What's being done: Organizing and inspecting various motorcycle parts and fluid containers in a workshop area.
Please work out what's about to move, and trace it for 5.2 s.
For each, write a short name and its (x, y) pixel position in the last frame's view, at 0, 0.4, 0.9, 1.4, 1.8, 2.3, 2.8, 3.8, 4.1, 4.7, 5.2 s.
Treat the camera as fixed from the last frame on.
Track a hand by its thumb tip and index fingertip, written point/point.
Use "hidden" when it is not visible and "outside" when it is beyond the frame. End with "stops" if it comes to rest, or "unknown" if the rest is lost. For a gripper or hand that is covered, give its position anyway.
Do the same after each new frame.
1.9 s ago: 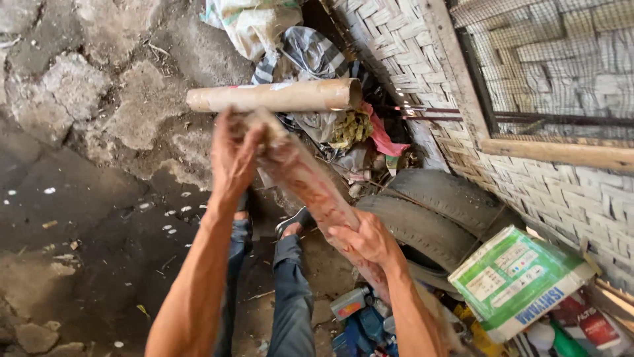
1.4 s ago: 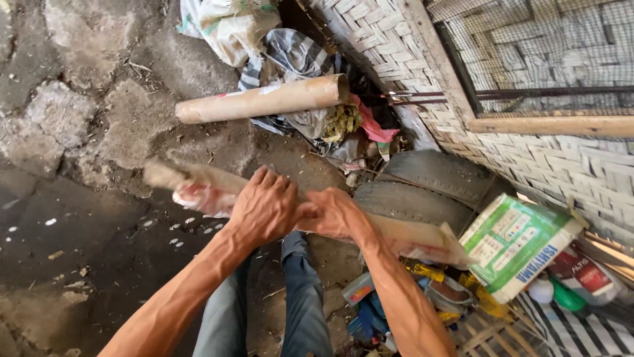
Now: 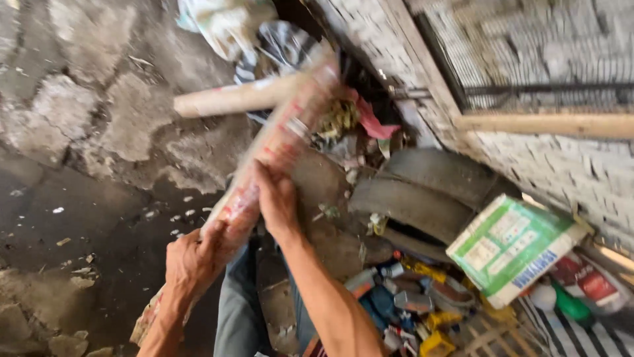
long part wrapped in clear plastic with red print: (248, 190) (252, 173) (225, 188) (153, 214) (69, 273) outside outside outside outside outside outside
left hand: (228, 240)/(221, 226) (234, 225)/(226, 232) (243, 234)/(232, 235) (155, 248)/(189, 254) (74, 286)/(122, 274) outside/(40, 337) outside outside outside outside outside
right hand: (258, 168)/(253, 166) (255, 151)/(254, 163) (235, 167)/(230, 158) (201, 262)/(213, 245) (101, 316)/(130, 304) outside/(62, 338) outside outside outside outside outside

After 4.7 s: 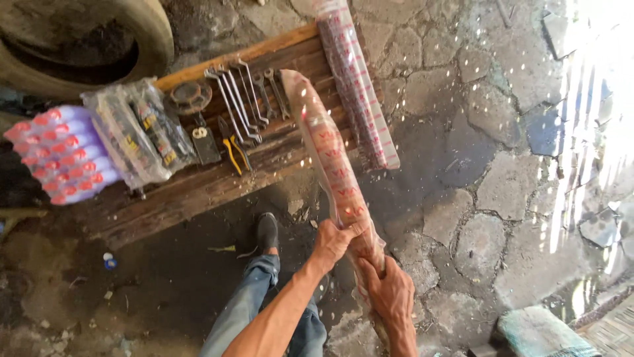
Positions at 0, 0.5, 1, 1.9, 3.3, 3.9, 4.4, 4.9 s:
long part wrapped in clear plastic with red print: (345, 196) (330, 134) (322, 97) (315, 96) (323, 86) stops
left hand: (365, 225)/(359, 224) (347, 152)/(345, 155) (340, 119)/(327, 134) (339, 101)/(332, 100) (316, 135)/(296, 117) (260, 172)/(241, 145) (224, 258)/(208, 215) (226, 352)/(214, 297)
right hand: (362, 259)/(379, 269) (342, 186)/(360, 197) (340, 138)/(352, 143) (348, 143)/(359, 134) (389, 178)/(396, 174) (436, 259)/(442, 254) outside outside

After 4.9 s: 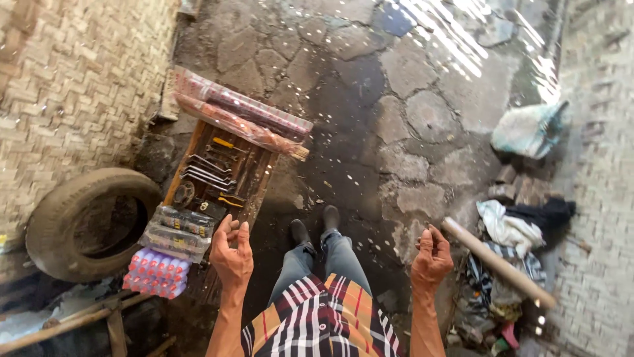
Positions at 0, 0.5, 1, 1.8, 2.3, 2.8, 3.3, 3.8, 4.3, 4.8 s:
left hand: (245, 225)/(231, 217) (301, 216)/(290, 208) (403, 245)/(392, 231) (516, 303)/(514, 290) (575, 308)/(574, 296) (614, 312)/(613, 300) (619, 327)/(617, 315) (606, 353)/(613, 344) (558, 329)/(565, 322) (509, 312)/(516, 302)
right hand: (427, 232)/(429, 226) (473, 291)/(475, 286) outside outside outside outside outside outside outside (506, 306)/(521, 318)

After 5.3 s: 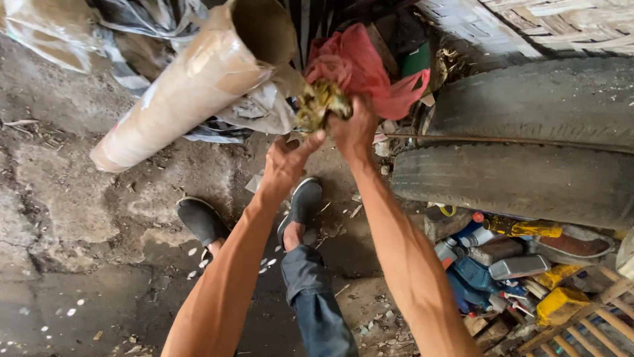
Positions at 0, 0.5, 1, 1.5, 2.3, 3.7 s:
crumpled yellowish rag: (321, 103) (300, 158) (297, 157) (276, 146) (297, 117) (291, 129)
pink plastic bag: (362, 69) (330, 120) (309, 131) (303, 148) (241, 143) (235, 146)
translucent plastic bag with red print: hidden hidden (345, 69) (345, 69) (334, 82) (341, 90)
left hand: (323, 137)/(288, 141) (294, 149)/(295, 158) (292, 142)/(297, 144) (282, 141)/(280, 147) (294, 129)/(275, 124) (286, 133)/(278, 125)
right hand: (334, 114)/(343, 106) (355, 122)/(354, 116) (309, 130)/(319, 103) (346, 92)/(356, 105) (366, 98)/(361, 95) (355, 75)/(351, 58)

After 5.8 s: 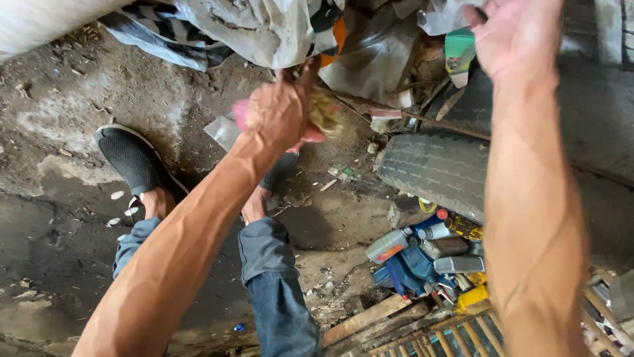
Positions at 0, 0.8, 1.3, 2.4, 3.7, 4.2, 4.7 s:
brown cardboard tube: (45, 18) (45, 18) (45, 18) (45, 18) (45, 18) outside outside
crumpled yellowish rag: (322, 112) (368, 94) (374, 110) (375, 103) (349, 60) (378, 80) (378, 80)
pink plastic bag: (302, 134) (342, 136) (350, 149) (359, 145) (462, 59) (463, 73) (463, 73)
translucent plastic bag with red print: (448, 15) (426, 39) (400, 28) (435, 15) outside stops
black and white striped plastic bag: (218, 30) (218, 30) (218, 30) (218, 30) (218, 30) (218, 30) outside
left hand: (320, 132)/(311, 67) (369, 110)/(357, 37) (362, 114)/(363, 50) (379, 118)/(348, 53) (363, 22)/outside outside unknown
right hand: outside (405, 66)/(406, 59) (390, 40)/(399, 27) (399, 40)/(395, 26) (390, 78)/(472, 48) (354, 60)/(429, 18) outside

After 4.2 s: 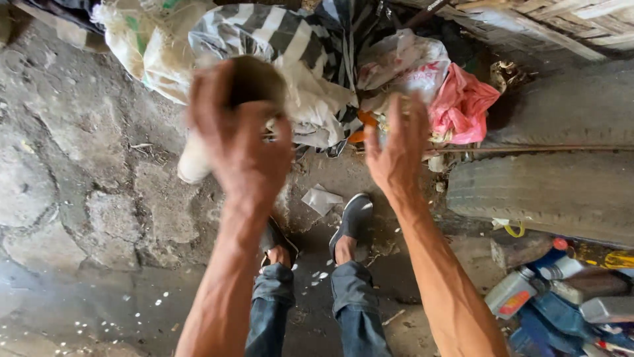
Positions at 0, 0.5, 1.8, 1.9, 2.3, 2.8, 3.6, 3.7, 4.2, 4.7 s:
brown cardboard tube: (218, 119) (100, 152) (212, 174) (210, 173) (240, 197) (391, 222) (632, 176) outside (548, 78) (567, 51)
black and white striped plastic bag: (282, 60) (282, 78) (274, 91) stops
left hand: (273, 103)/(268, 107) (100, 139)/(69, 160) (164, 239)/(111, 244) (148, 245)/(92, 240) outside/(84, 274) outside/(394, 307) outside outside (595, 213)/outside (542, 222)/(552, 143)
right hand: (369, 123)/(403, 89) (242, 73)/(254, 12) (193, 222)/(206, 172) (203, 224)/(215, 178) (229, 262)/(261, 214) outside/(534, 321) outside outside outside outside

